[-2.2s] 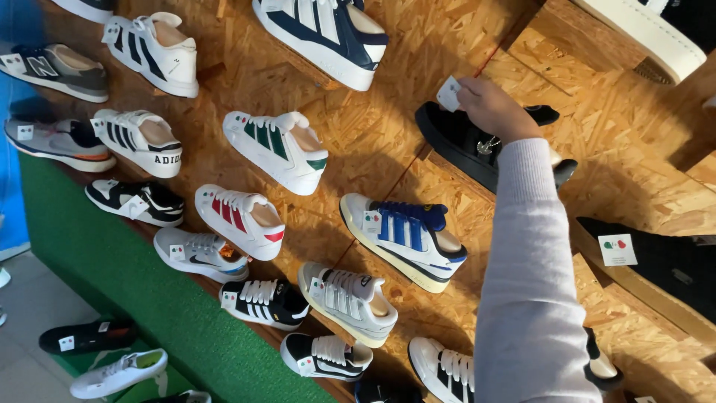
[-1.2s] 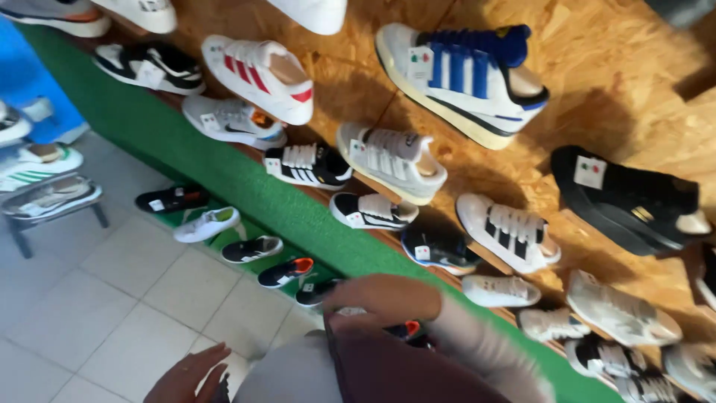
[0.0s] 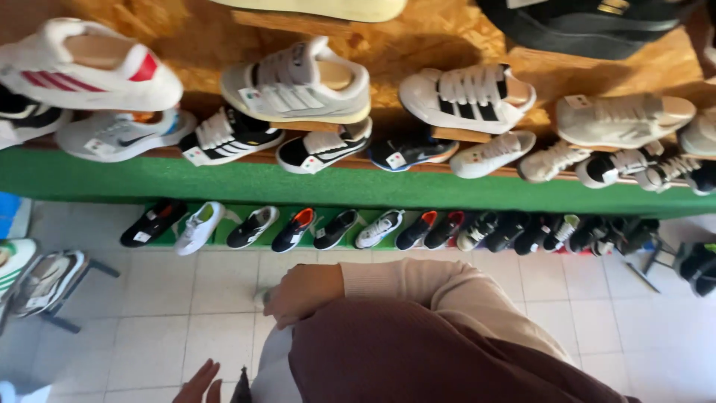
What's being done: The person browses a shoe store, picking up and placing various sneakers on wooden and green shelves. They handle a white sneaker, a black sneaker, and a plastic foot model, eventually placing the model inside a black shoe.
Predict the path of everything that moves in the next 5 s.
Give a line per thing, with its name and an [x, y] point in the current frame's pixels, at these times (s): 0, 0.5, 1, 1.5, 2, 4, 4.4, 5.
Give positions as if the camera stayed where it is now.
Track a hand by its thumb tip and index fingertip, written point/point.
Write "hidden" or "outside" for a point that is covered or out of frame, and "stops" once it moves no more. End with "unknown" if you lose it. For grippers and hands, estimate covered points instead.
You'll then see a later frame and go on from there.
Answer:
white sneaker with black stripes: [467, 101] [467, 101] [467, 101] [458, 90] [437, 219] hidden [397, 241] [419, 269]
all-black sneaker with gold logo: [582, 25] [582, 25] [582, 25] [582, 25] hidden [583, 107] stops
plastic foot model: [515, 90] [515, 90] [515, 90] [520, 77] [507, 208] hidden [436, 244] [463, 257]
right hand: [284, 329]/[275, 315] [347, 275]/[333, 260] [568, 126]/[573, 105] [640, 21]/outside unknown

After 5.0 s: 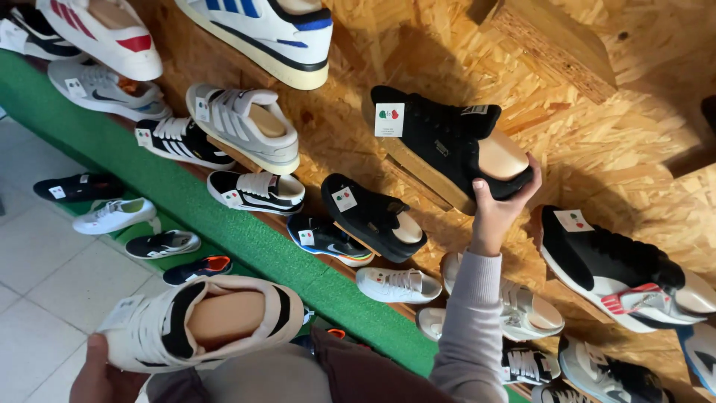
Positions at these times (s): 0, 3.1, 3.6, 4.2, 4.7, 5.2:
white sneaker with black stripes: [201, 325] hidden hidden [29, 371] hidden hidden
black Puma sneaker with gum sole: [450, 148] [417, 147] [417, 147] [417, 147] hidden hidden
black Vans sneaker with red tag: hidden outside [555, 1] outside hidden hidden
right hand: [476, 179]/[532, 157] outside [665, 72]/[690, 50] [277, 296]/[283, 271] outside/[112, 382] outside

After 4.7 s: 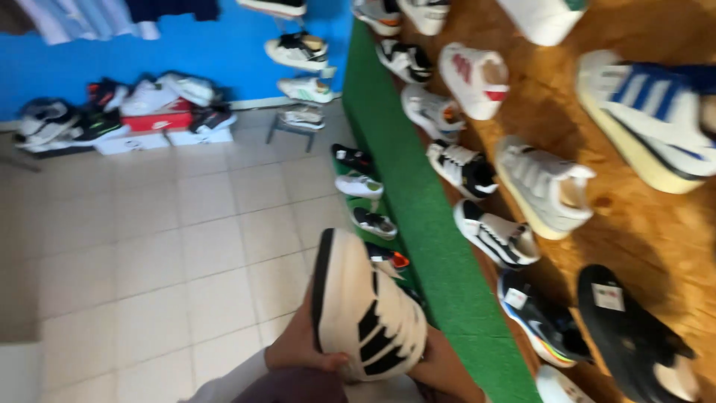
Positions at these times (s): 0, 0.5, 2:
white sneaker with black stripes: [367, 308] [325, 322] [303, 339]
left hand: [345, 359]/[333, 264] [295, 376]/[288, 263] [254, 394]/[296, 328]
right hand: [393, 364]/[391, 315] [363, 398]/[345, 359] outside/[331, 361]

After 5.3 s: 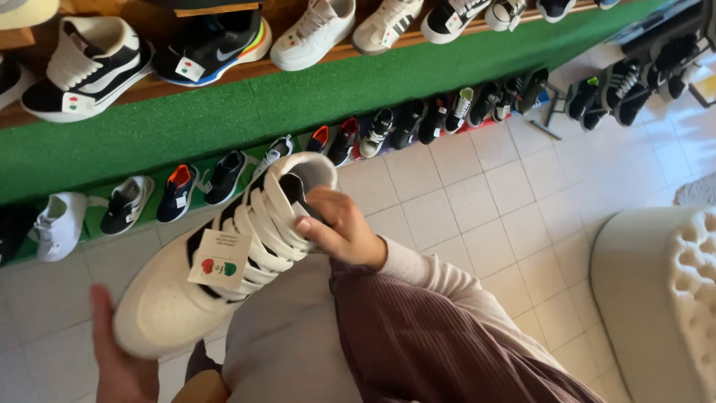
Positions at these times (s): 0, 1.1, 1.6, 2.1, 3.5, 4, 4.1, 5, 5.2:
white sneaker with black stripes: [224, 255] [240, 266] [240, 274] [191, 311] [147, 383] outside outside outside outside
plastic foot model: [201, 388] outside outside outside outside outside outside outside outside
left hand: [177, 390]/[126, 319] [220, 350]/[136, 289] [231, 374]/[167, 305] [180, 394]/[115, 351] outside outside outside outside outside
right hand: [299, 224]/[304, 225] [294, 238]/[313, 242] [304, 212]/[322, 236] [251, 240]/[266, 241] [150, 257]/[176, 266] outside outside outside outside

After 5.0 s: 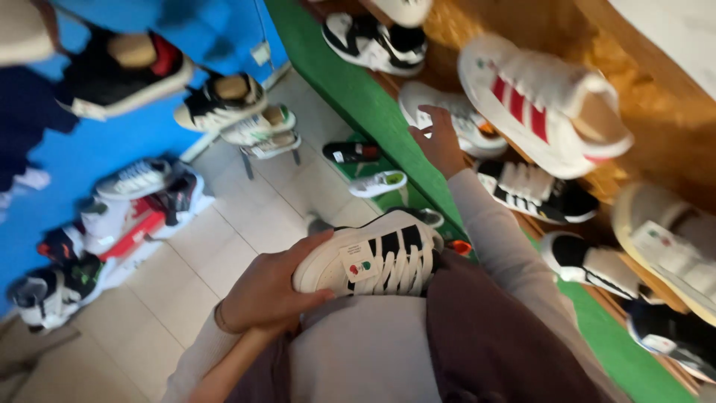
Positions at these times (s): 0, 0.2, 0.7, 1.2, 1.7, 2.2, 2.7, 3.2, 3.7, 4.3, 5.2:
white sneaker with black stripes: [367, 257] [291, 197] [238, 122] [235, 110] [256, 114] [272, 123] [274, 94] [340, 49] [309, 98] [285, 98] [380, 106]
grey Nike sneaker: [453, 118] [453, 118] [453, 118] [453, 118] [453, 118] [443, 118] [423, 122] [307, 183] [288, 193] [277, 177] [286, 174]
plastic foot model: [235, 360] [153, 284] [104, 174] [100, 156] [122, 156] [143, 156] [157, 161] [186, 143] [174, 176] [153, 180] [157, 187]
black and white Nike sneaker: [374, 44] [374, 44] [349, 36] [336, 20] [343, 24] stops
left hand: [326, 299]/[326, 232] [248, 234]/[254, 171] [191, 143]/[200, 96] [183, 131]/[187, 85] [204, 135]/[218, 91] [223, 145]/[240, 98] [221, 129]/[226, 80] [286, 106]/[281, 46] [271, 138]/[269, 83] [250, 131]/[225, 63] [254, 160]/[255, 133]
right hand: [410, 132]/[420, 110] [377, 82]/[399, 54] [368, 54]/[390, 43] [354, 37]/[376, 38] [394, 71]/[410, 56] [466, 114]/[480, 115] [443, 121]/[451, 125] [346, 175]/[347, 189] [318, 222]/[308, 207] [323, 135]/[347, 117] [411, 110]/[433, 106]

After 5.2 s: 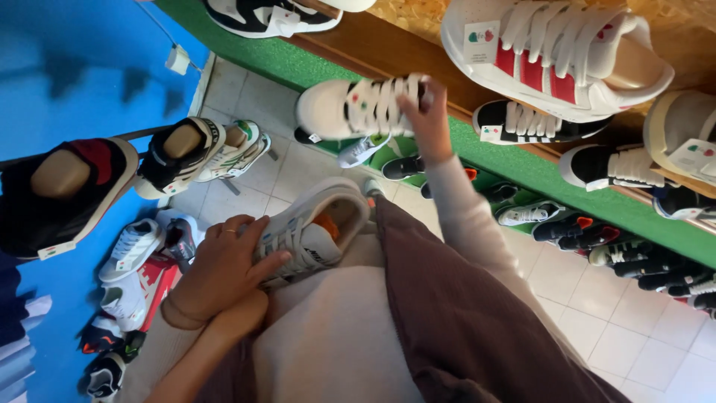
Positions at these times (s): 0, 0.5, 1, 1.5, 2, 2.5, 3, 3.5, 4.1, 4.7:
white sneaker with black stripes: [364, 107] [398, 62] [438, 88] [487, 118] [546, 154] [546, 154] hidden hidden hidden hidden
grey Nike sneaker: [308, 233] [309, 231] [307, 237] [335, 244] [411, 281] [432, 274] [387, 221] [378, 220] stops
plastic foot model: [213, 341] [213, 339] [200, 360] [215, 342] [317, 381] [326, 347] [330, 252] [331, 245] stops
black sneaker with white lining: [403, 167] [403, 167] [403, 167] [403, 167] [403, 167] [403, 167] [403, 167] [403, 167] [403, 167] [418, 172]
left hand: [284, 257]/[264, 220] [281, 266]/[260, 220] [284, 280]/[260, 226] [307, 287]/[296, 226] [389, 324]/[377, 260] [404, 311]/[408, 249] [368, 235]/[368, 211] [363, 231]/[364, 213] stops
right hand: [401, 100]/[420, 81] [419, 46]/[442, 28] unknown

